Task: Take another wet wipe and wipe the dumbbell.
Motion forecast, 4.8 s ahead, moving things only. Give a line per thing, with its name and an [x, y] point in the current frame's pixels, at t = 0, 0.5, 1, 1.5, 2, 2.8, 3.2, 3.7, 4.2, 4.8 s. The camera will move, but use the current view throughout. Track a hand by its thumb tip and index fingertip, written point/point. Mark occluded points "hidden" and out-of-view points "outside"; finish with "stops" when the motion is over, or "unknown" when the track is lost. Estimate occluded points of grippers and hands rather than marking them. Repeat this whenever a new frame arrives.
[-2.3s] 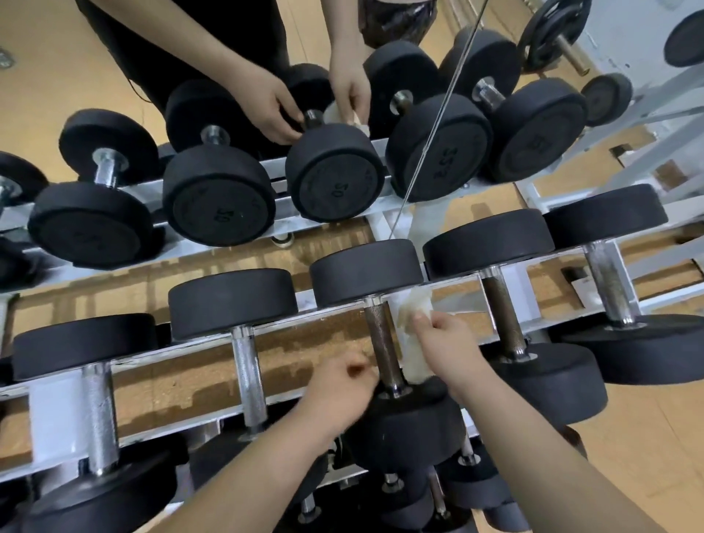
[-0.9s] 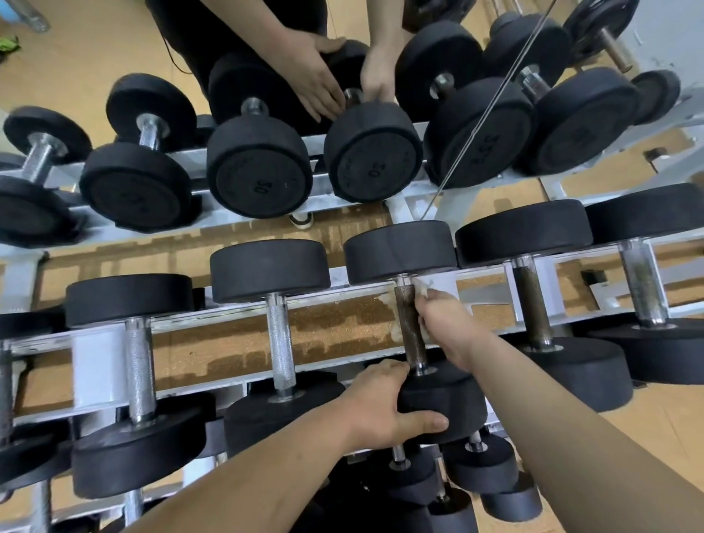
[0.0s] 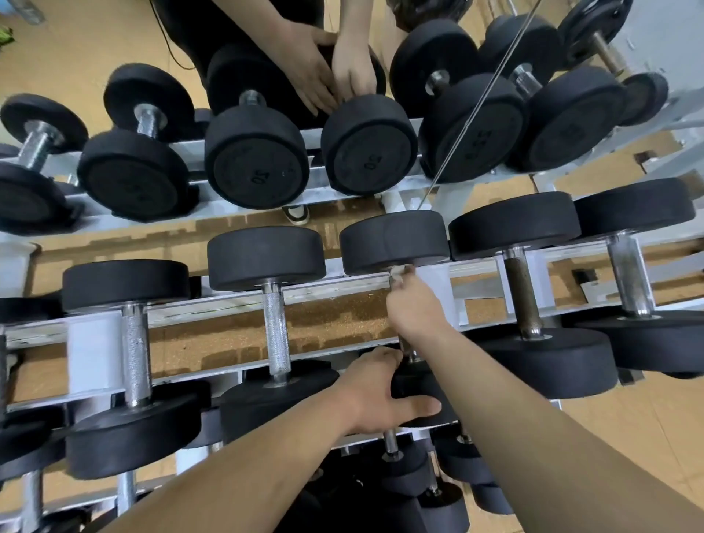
yellowed crumpled wet wipe: [397, 277] [401, 279] [403, 286] [409, 315] [372, 302] [406, 299] [422, 328] [418, 337] [417, 351] [415, 350]
left hand: [439, 405]/[407, 363] [435, 402]/[400, 354] [440, 402]/[406, 358] [423, 396]/[418, 356] [365, 295]/[371, 298] [398, 306]/[398, 297] [403, 341]/[420, 341] [402, 337]/[413, 339] [410, 350]/[412, 360] [408, 345]/[416, 357]
right hand: [399, 289]/[392, 287] [404, 296]/[396, 295] [408, 306]/[397, 308] [437, 303]/[413, 308] [445, 306]/[434, 318] [435, 323]/[422, 323] [435, 325]/[425, 325] stops

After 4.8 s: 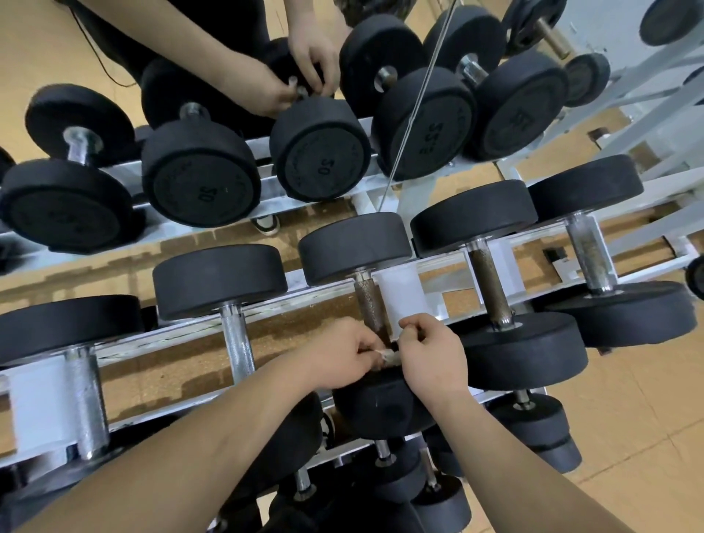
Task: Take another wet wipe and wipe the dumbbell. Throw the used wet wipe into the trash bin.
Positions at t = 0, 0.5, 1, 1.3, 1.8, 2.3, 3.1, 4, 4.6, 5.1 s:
yellowed crumpled wet wipe: [387, 357] [394, 329] [376, 351] [403, 354] [471, 461] outside hidden outside outside hidden
left hand: [380, 353]/[389, 364] [370, 329]/[391, 327] [367, 345]/[373, 341] [384, 352]/[399, 351] [476, 462]/[462, 467] outside unknown
right hand: [410, 331]/[397, 328] [410, 331]/[396, 332] [397, 316]/[386, 331] [417, 350]/[403, 351] [482, 459]/[464, 448] outside unknown

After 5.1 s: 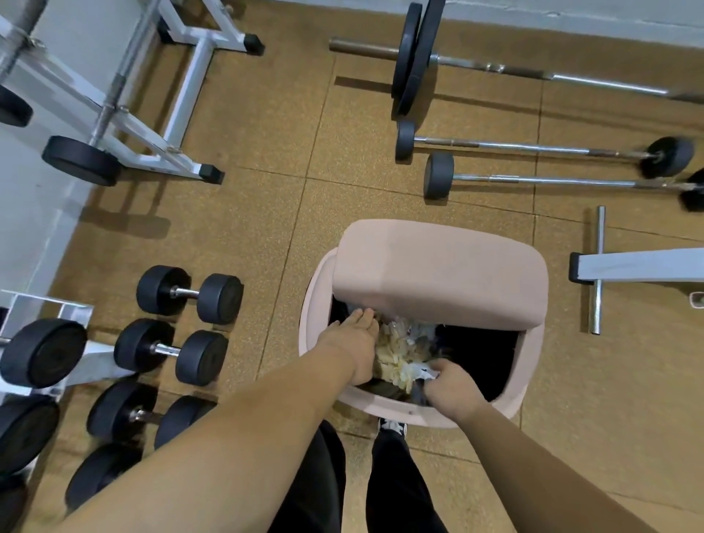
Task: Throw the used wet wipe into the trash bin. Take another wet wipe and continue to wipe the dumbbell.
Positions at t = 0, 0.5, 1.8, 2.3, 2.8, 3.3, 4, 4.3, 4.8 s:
pink trash bin swing lid: [438, 275] [432, 328] hidden hidden hidden hidden hidden hidden hidden
left hand: [358, 361]/[374, 314] [331, 394]/[331, 358] unknown
right hand: [429, 388]/[430, 364] [354, 348]/[349, 350] unknown

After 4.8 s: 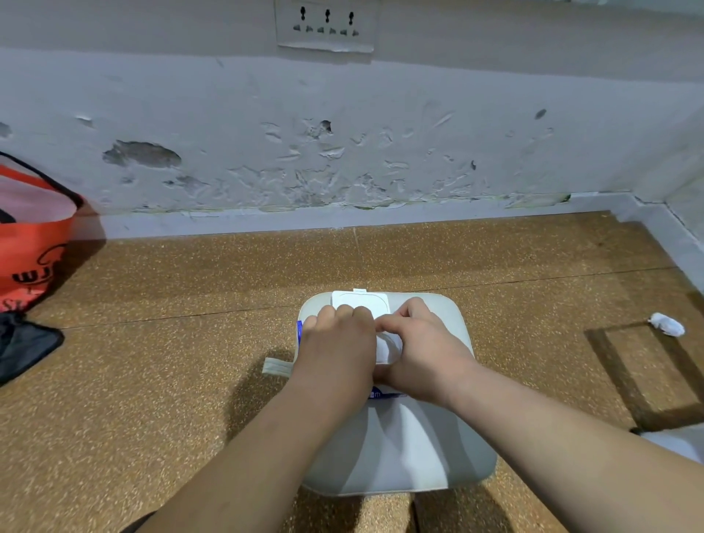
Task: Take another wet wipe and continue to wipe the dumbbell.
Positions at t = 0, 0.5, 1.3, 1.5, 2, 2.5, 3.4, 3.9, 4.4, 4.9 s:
white wet wipe: [386, 346] [371, 342] [375, 319] [379, 313] [373, 314] [371, 321] [365, 324] [379, 299] [392, 324] [384, 305]
left hand: [364, 344]/[364, 319] [346, 321]/[354, 329] [355, 309]/[355, 309] [377, 332]/[365, 322] [349, 324]/[354, 316] [371, 316]/[353, 322] [361, 308]/[342, 310] [380, 311]/[328, 259] [360, 309]/[372, 313] [350, 300]/[351, 294]
right hand: [362, 370]/[359, 331] [359, 373]/[363, 324] [371, 314]/[393, 334] [366, 307]/[387, 323] [388, 308]/[386, 314] [387, 310]/[386, 317] [364, 331]/[355, 319] [394, 280]/[381, 295] [413, 296]/[397, 298] [383, 308]/[381, 291]

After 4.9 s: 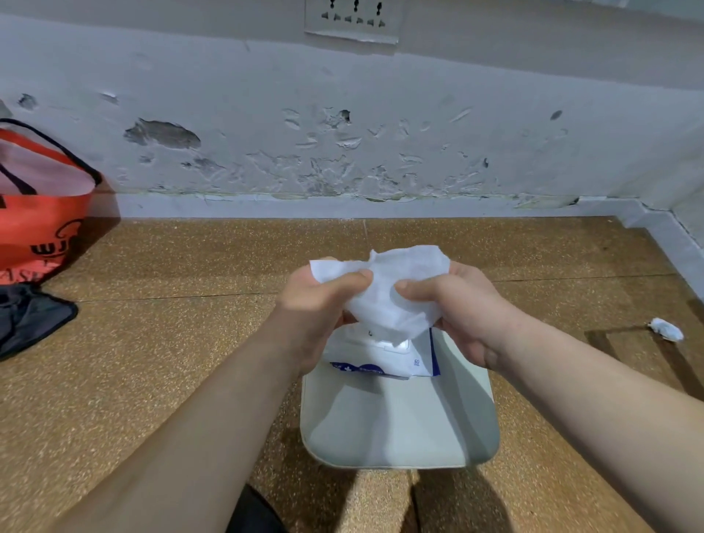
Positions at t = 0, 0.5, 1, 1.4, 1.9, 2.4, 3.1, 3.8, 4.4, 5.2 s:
white wet wipe: [400, 288] [448, 289] [436, 282] [471, 236] hidden hidden hidden hidden hidden hidden
white wet wipe: [339, 275] [357, 283] [372, 309] [406, 309] [406, 309] [406, 309] hidden hidden hidden hidden
left hand: [371, 279]/[370, 276] [350, 271]/[332, 278] [365, 321]/[360, 278] [422, 310]/[408, 260] unknown
right hand: [400, 291]/[397, 275] [451, 304]/[448, 287] [439, 262]/[437, 261] [510, 227]/[482, 230] unknown

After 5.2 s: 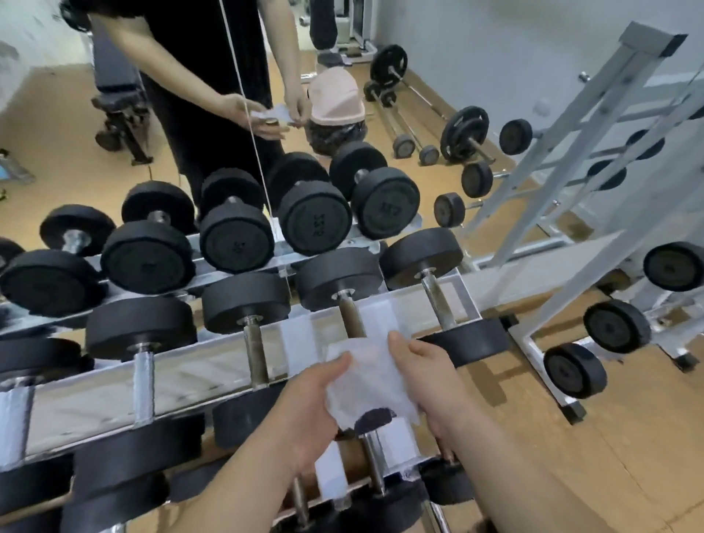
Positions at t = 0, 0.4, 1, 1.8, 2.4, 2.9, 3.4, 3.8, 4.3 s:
white wet wipe: [367, 385] [309, 319] [343, 334] [338, 324] [335, 315] [343, 316] [353, 345] [351, 342] [335, 305]
left hand: [349, 354]/[365, 358] [296, 305]/[305, 305] [338, 314]/[359, 315] [342, 308]/[344, 309] [337, 318]/[340, 310] [352, 331]/[359, 316] [343, 326]/[348, 322] [339, 326]/[351, 318] [346, 321]/[351, 318]
right hand: [389, 325]/[387, 366] [370, 291]/[371, 317] [372, 316]/[371, 327] [371, 318]/[364, 322] [364, 332]/[358, 329] [365, 332]/[359, 332] [369, 325]/[359, 326] stops

